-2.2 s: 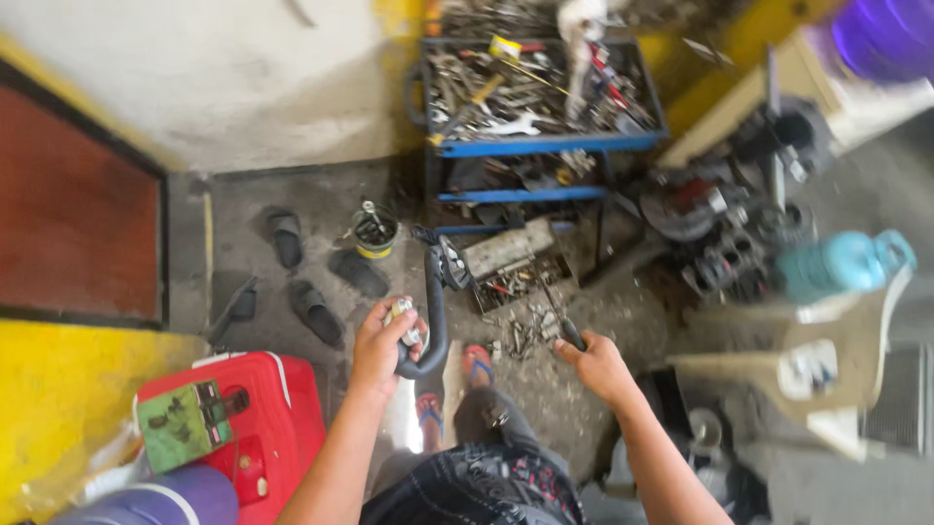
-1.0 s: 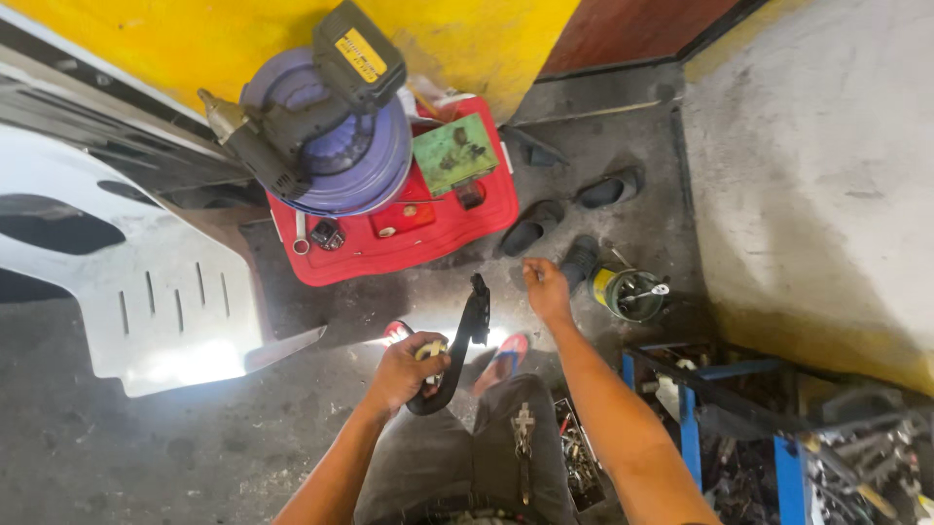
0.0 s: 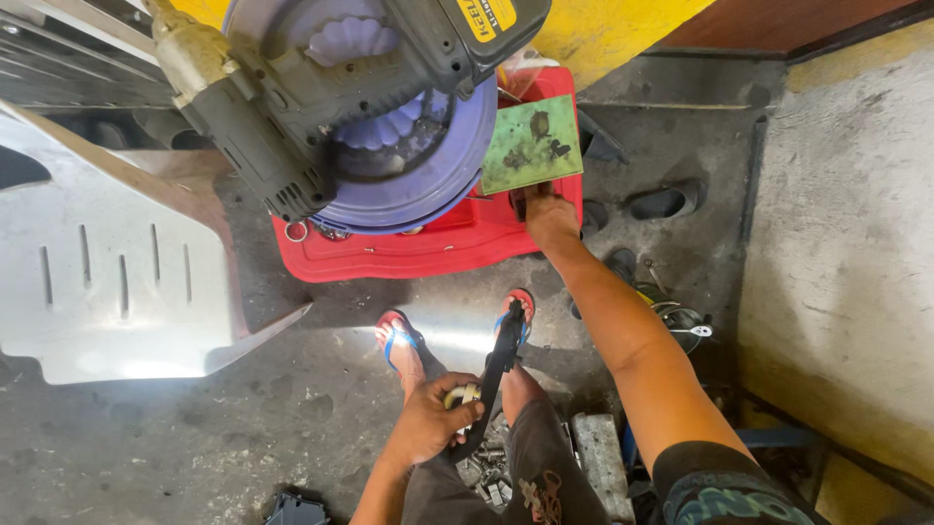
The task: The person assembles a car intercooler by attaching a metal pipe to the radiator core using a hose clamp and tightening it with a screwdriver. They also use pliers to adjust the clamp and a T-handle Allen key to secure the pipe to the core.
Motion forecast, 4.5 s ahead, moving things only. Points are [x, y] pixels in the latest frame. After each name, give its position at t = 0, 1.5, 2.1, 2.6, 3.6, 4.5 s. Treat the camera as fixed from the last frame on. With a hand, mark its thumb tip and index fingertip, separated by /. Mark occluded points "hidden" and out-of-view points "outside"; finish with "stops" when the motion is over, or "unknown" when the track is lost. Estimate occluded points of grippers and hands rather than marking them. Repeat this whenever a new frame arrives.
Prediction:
black foam-covered pipe assembly with metal fittings: [493, 379] outside outside outside [481, 418] [483, 407]
left hand: [482, 408]/[482, 389] outside outside outside [484, 443]/[479, 433] [477, 425]/[474, 417]
right hand: [538, 208]/[535, 184] outside outside outside [520, 174]/[516, 179] [534, 200]/[537, 178]

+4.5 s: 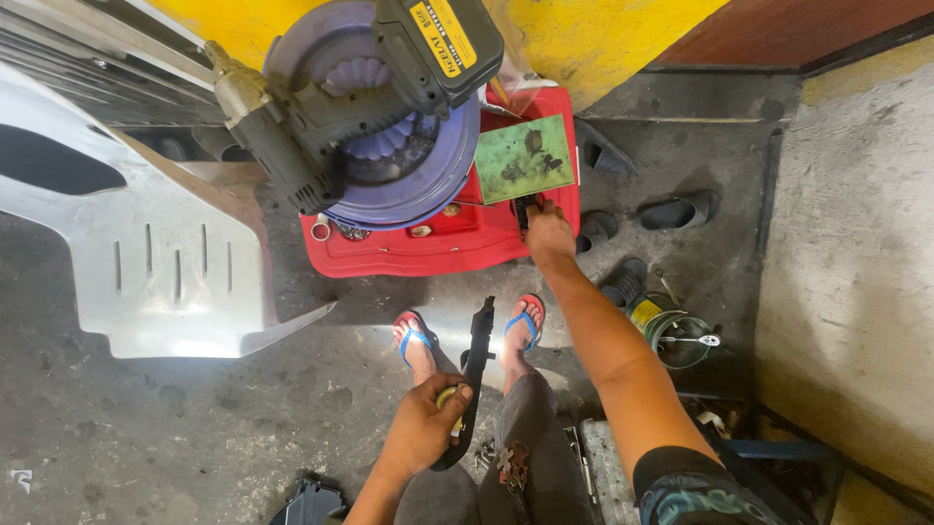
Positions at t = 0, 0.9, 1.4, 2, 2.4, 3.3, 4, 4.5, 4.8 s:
black foam-covered pipe assembly with metal fittings: [474, 379] [447, 382] [342, 466] outside outside outside outside outside outside
left hand: [468, 390]/[467, 389] [437, 394]/[440, 391] [310, 498]/[339, 475] outside outside outside outside outside outside
right hand: [531, 231]/[534, 214] [512, 242]/[511, 241] [358, 487]/[360, 480] outside outside outside outside outside outside

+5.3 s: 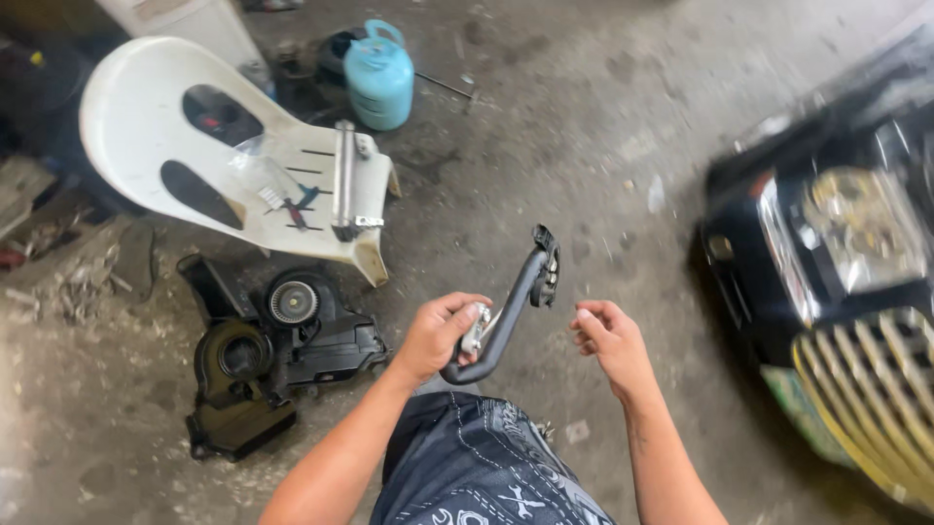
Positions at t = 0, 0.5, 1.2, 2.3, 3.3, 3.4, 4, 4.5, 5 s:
black foam-covered pipe assembly with metal fittings: [511, 311] [479, 212] [424, 145] [335, 175] stops
clear plastic bag: [257, 163] [257, 163] [257, 163] [258, 173] [272, 177] [275, 172] [269, 154] stops
left hand: [473, 310]/[489, 308] [392, 205]/[419, 200] [398, 211]/[402, 209] [273, 213]/[274, 210] [270, 216]/[262, 210] [271, 213]/[263, 208] [316, 241]/[298, 248] [368, 243]/[356, 245] [376, 230]/[366, 230]
right hand: [582, 313]/[577, 307] [528, 119]/[518, 132] [430, 65]/[429, 80] [317, 116]/[324, 122] [294, 202]/[297, 198] [294, 200]/[296, 199] [293, 167]/[282, 168] [384, 218]/[374, 215] [380, 226]/[371, 219]

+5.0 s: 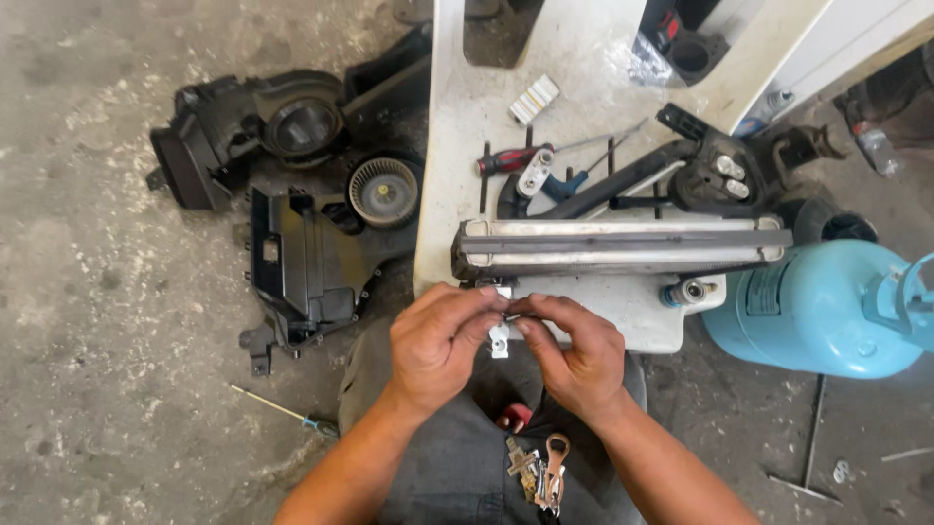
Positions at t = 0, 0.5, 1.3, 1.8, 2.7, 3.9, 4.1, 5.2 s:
blue T-handle Allen key: [566, 185] [566, 185] [566, 185] [591, 186] outside [648, 303] [633, 274] [625, 277]
left hand: [500, 313]/[493, 289] [500, 331]/[511, 307] [536, 400]/[455, 268] [522, 396]/[447, 253] [523, 380]/[453, 253] stops
right hand: [519, 319]/[533, 295] [519, 329]/[515, 312] [682, 157]/[668, 141] [620, 177]/[612, 166] outside [567, 336]/[553, 326] [556, 320]/[559, 302] [531, 323]/[520, 304]

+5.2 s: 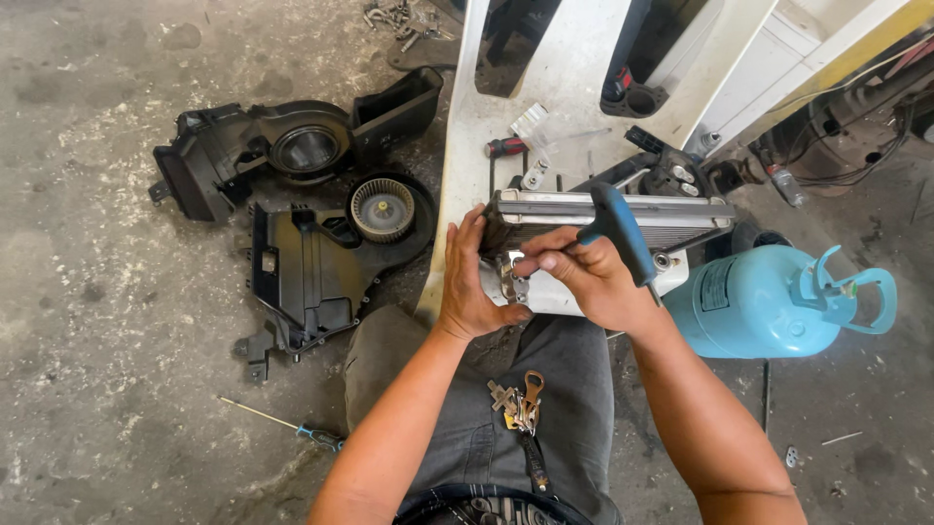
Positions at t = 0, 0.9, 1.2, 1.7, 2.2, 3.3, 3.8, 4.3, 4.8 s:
blue T-handle Allen key: [607, 230] [608, 235] [603, 258] [608, 242] [577, 222] [613, 251] [607, 236] [669, 209] [809, 240]
left hand: [533, 314]/[476, 215] [533, 314]/[478, 215] [534, 314]/[479, 214] [535, 313]/[479, 214] [534, 314]/[478, 215] [535, 313]/[479, 217] [538, 314]/[479, 225] [526, 298]/[506, 260] [536, 295]/[543, 248]
right hand: [542, 259]/[530, 248] [546, 267]/[541, 261] [548, 273]/[536, 248] [545, 263]/[536, 254] [536, 263]/[542, 257] [548, 269]/[541, 261] [543, 256]/[542, 252] [568, 247]/[577, 242] [701, 242]/[688, 243]

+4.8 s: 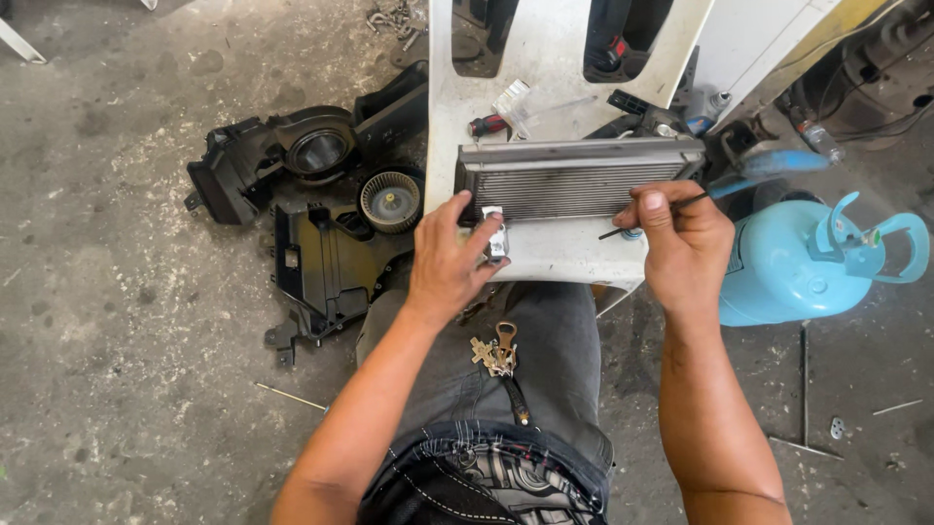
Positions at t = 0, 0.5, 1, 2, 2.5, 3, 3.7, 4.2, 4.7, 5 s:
finned aluminium radiator core: [578, 179] [570, 162] [570, 171] [568, 170] [567, 168] [576, 173] [567, 165] [580, 182] stops
blue T-handle Allen key: [747, 178] [669, 216] [619, 220] [604, 215] [602, 217] [512, 176] [585, 150] [477, 209] outside [585, 70]
left hand: [504, 264]/[499, 215] [476, 230]/[485, 173] [473, 226]/[484, 166] [474, 228]/[484, 165] [474, 229]/[483, 165] [471, 232]/[476, 184] [473, 248]/[472, 189] [474, 246]/[478, 214] [468, 249]/[478, 205] [472, 254]/[481, 208]
right hand: [645, 193]/[636, 196] [606, 240]/[596, 244] [567, 251]/[560, 255] [558, 251]/[552, 255] [557, 252]/[551, 255] [524, 210]/[522, 198] [561, 195]/[561, 189] [497, 228]/[496, 215] [785, 7]/[772, 18] [609, 97]/[595, 98]

